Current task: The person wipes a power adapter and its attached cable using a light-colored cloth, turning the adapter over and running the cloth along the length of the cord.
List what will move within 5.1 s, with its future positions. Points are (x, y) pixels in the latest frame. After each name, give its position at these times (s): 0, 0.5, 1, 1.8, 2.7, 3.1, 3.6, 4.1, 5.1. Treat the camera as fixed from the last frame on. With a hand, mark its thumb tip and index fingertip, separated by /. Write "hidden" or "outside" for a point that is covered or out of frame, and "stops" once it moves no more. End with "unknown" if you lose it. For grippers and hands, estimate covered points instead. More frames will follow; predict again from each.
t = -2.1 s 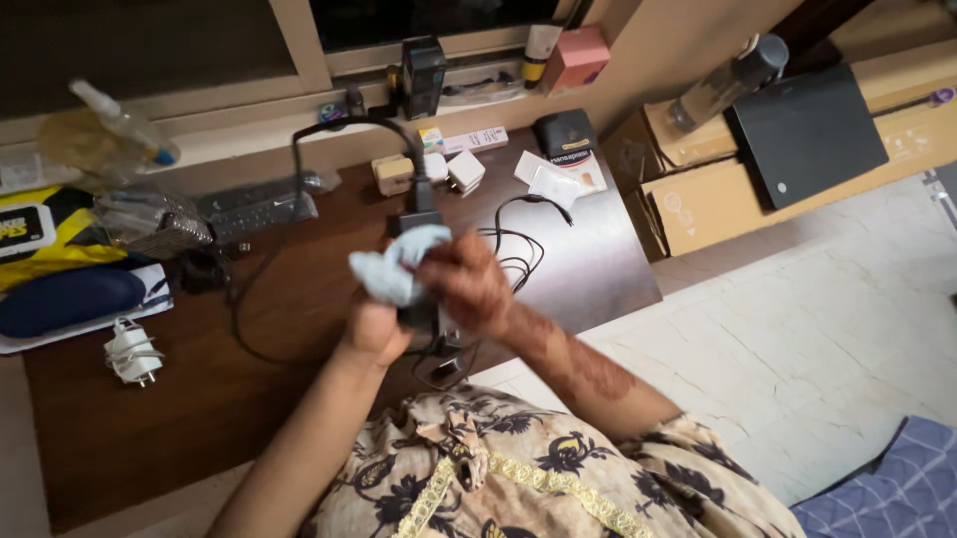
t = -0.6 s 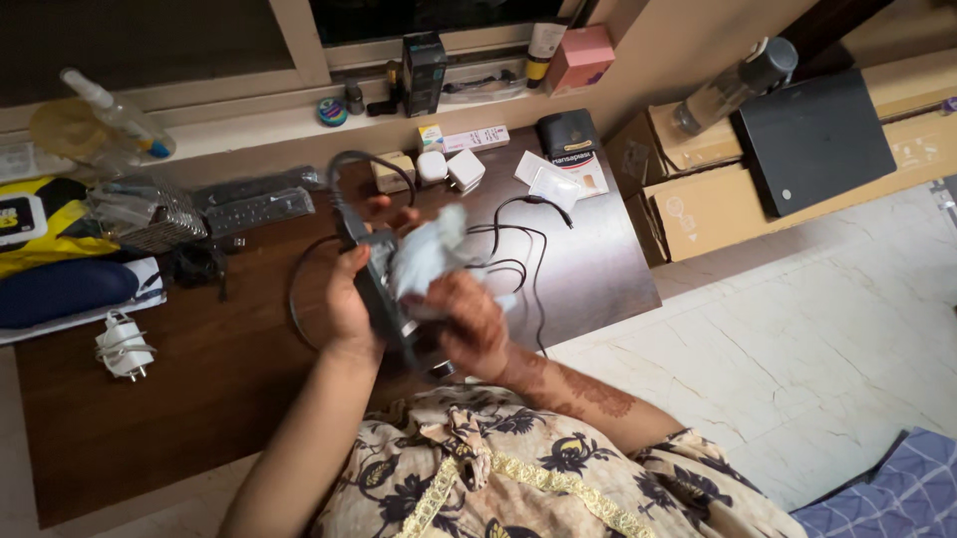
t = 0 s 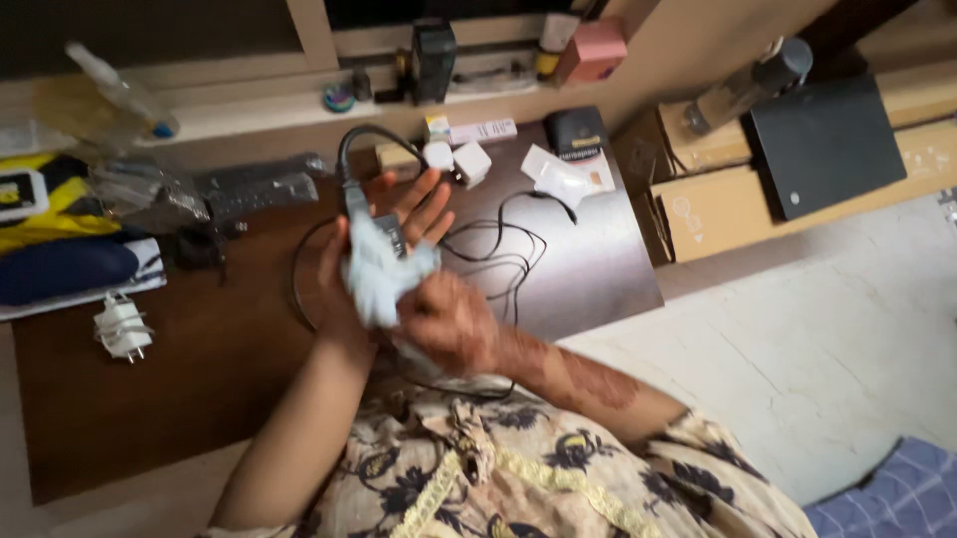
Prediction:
black power adapter with cable: (383, 262) (357, 258) (262, 278) (369, 258) (421, 254) (417, 251) (421, 250) (443, 250) (411, 245)
light blue cloth: (381, 272) (408, 258) (404, 286) (505, 147) (423, 183) (531, 179) (496, 157) (554, 174) (463, 219)
left hand: (338, 230)/(392, 187) (294, 224)/(311, 199) (164, 278)/(194, 258) (343, 254)/(321, 248) (453, 239)/(437, 228) (345, 241)/(347, 245) (440, 268)/(392, 193) (318, 262)/(294, 275) (471, 246)/(452, 232)
right hand: (408, 341)/(395, 333) (419, 293)/(419, 239) (442, 300)/(434, 275) (559, 154)/(567, 119) (453, 222)/(466, 194) (558, 183)/(558, 172) (539, 180)/(529, 164) (591, 177)/(586, 153) (491, 198)/(485, 172)

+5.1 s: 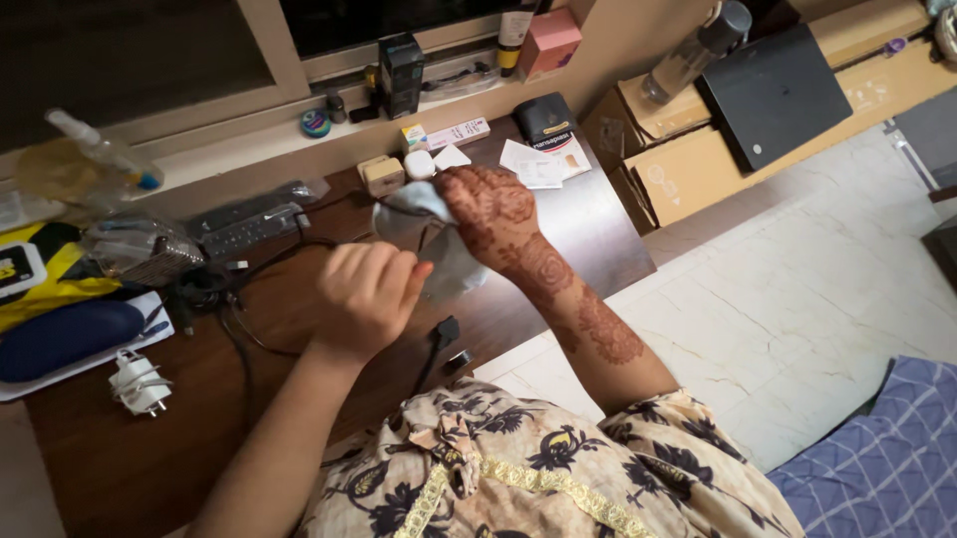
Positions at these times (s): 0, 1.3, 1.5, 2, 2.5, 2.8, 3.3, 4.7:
black power adapter with cable: (374, 262) (339, 277) (329, 279) (323, 280) (328, 278) (327, 287) (324, 277) (357, 288)
light blue cloth: (426, 227) (407, 310) (404, 311) (540, 207) (422, 330) (448, 299) (445, 280) (537, 241)
left hand: (436, 255)/(414, 243) (420, 317)/(385, 277) (396, 317)/(391, 280) (334, 305)/(358, 277) (295, 306)/(336, 287) (331, 312)/(341, 272) (388, 299)/(375, 290) (332, 313)/(323, 291)
right hand: (453, 202)/(442, 176) (421, 304)/(418, 279) (413, 312)/(413, 279) (575, 180)/(575, 153) (437, 308)/(437, 291) (461, 287)/(469, 278) (471, 258)/(481, 253) (520, 251)/(522, 234)

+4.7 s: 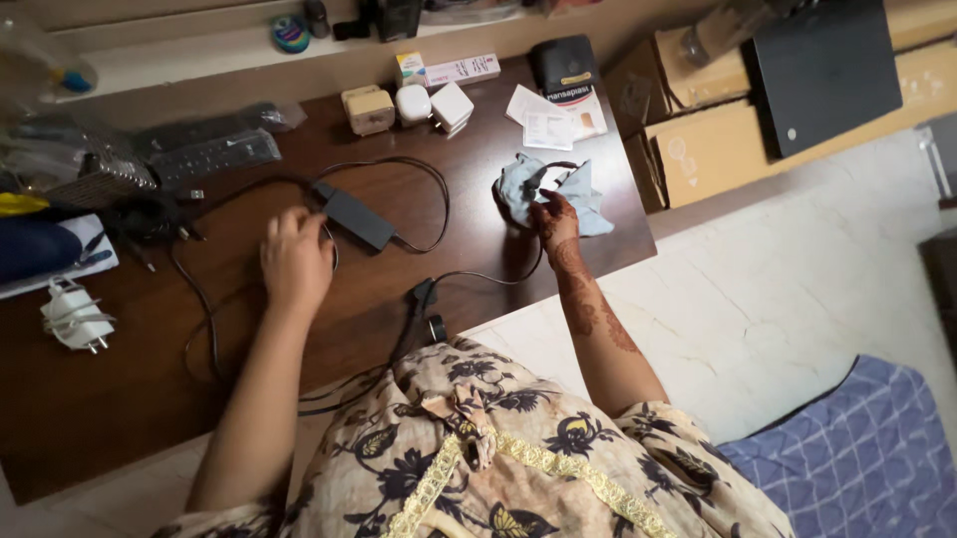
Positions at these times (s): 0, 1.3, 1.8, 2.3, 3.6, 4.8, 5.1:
black power adapter with cable: (357, 220) (409, 213) (424, 220) (462, 214) (413, 220) (412, 227) (417, 230)
left hand: (329, 243)/(321, 218) (494, 242)/(471, 166) (348, 183)/(366, 130) (169, 209)/(184, 193) outside/(81, 338) (83, 391)/(84, 382) (214, 296)/(211, 292)
right hand: (532, 203)/(538, 185) (495, 235)/(556, 172) (508, 277)/(493, 267) (527, 205)/(525, 189) (448, 270)/(430, 248) (676, 167)/(684, 149) (555, 196)/(557, 148)

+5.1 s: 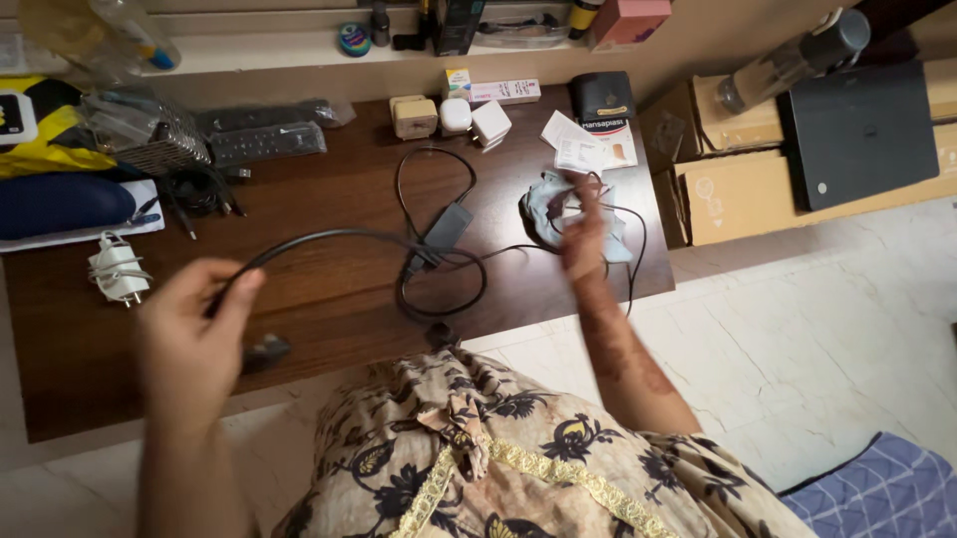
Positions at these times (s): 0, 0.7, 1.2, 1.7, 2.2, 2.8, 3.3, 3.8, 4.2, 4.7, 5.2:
black power adapter with cable: (443, 235) (444, 238) (437, 244) (434, 237) (442, 227) (456, 227) (457, 228) (447, 232) (450, 232) (461, 230) (468, 230)
left hand: (250, 277)/(247, 274) (104, 297)/(107, 297) (241, 234)/(244, 221) (314, 247)/(293, 217) (467, 225)/(451, 161) (477, 249)/(474, 238) (475, 265)/(491, 237) (472, 275)/(445, 244) (484, 271)/(468, 242) (467, 273)/(466, 243) (474, 280)/(474, 246)
right hand: (574, 221)/(578, 175) (493, 240)/(487, 236) (617, 242)/(625, 231) (560, 236)/(555, 228) (567, 206)/(560, 197) (499, 241)/(497, 218) (528, 245)/(518, 238) (505, 269)/(513, 251) (492, 272)/(500, 269) (485, 291)/(504, 276) (492, 282)/(505, 262)

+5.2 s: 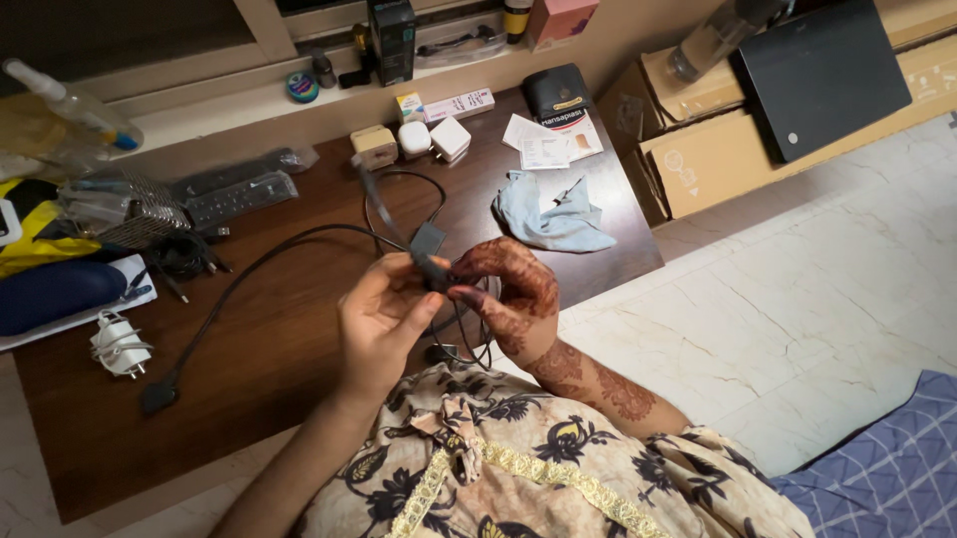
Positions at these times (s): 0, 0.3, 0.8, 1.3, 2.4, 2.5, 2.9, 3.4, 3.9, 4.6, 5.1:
black power adapter with cable: (423, 248) (430, 248) (429, 247) (421, 247) (419, 244) (418, 244) (416, 246) (409, 249) stops
left hand: (438, 295)/(432, 263) (441, 285)/(438, 271) (434, 277)/(440, 265) (429, 268)/(428, 260) (472, 284)/(445, 261) (469, 278)/(448, 259) (438, 276)/(443, 268) (427, 278)/(436, 243) (399, 267)/(399, 255) (421, 286)/(401, 274) (421, 295)/(420, 262)
right hand: (455, 294)/(463, 273) (462, 288)/(464, 276) (456, 285)/(452, 270) (452, 282)/(452, 264) (476, 276)/(478, 257) (473, 279)/(479, 258) (481, 267)/(490, 263) (458, 281)/(456, 267) (445, 297)/(455, 276) (454, 295)/(445, 278) (469, 258)/(456, 248)

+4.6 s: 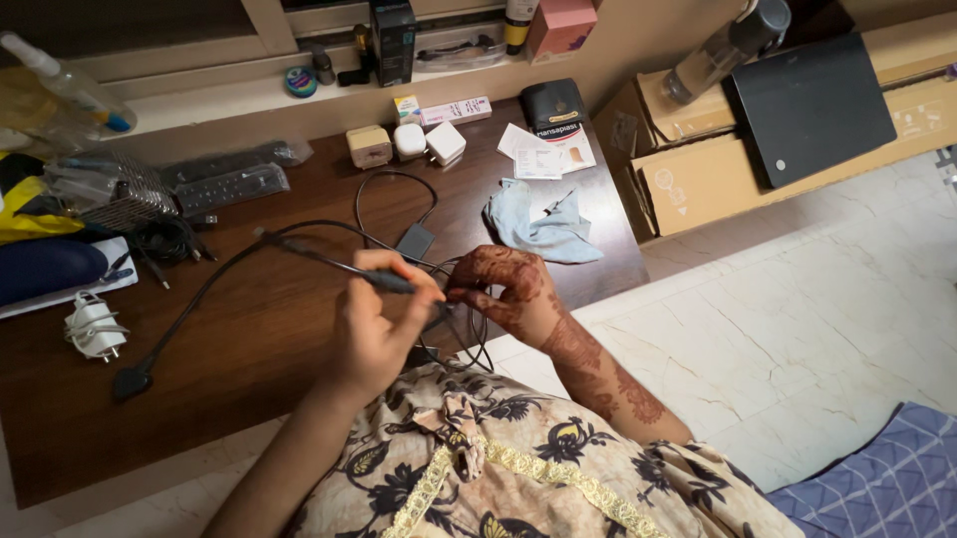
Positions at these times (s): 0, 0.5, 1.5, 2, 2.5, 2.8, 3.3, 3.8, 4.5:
left hand: (429, 286)/(410, 273) (426, 296)/(427, 264) (426, 269)/(418, 266) (439, 285)/(436, 280) (413, 256)/(361, 222) (432, 272)/(411, 242) (430, 262)/(431, 243) (373, 233)/(392, 240) (425, 295)/(403, 266)
right hand: (459, 298)/(450, 281) (474, 263)/(462, 252) (454, 316)/(435, 295) (481, 253)/(481, 255) (506, 236)/(509, 238) (478, 246)/(479, 246) (466, 263)/(462, 269) (442, 286)/(433, 289) (459, 295)/(444, 277)

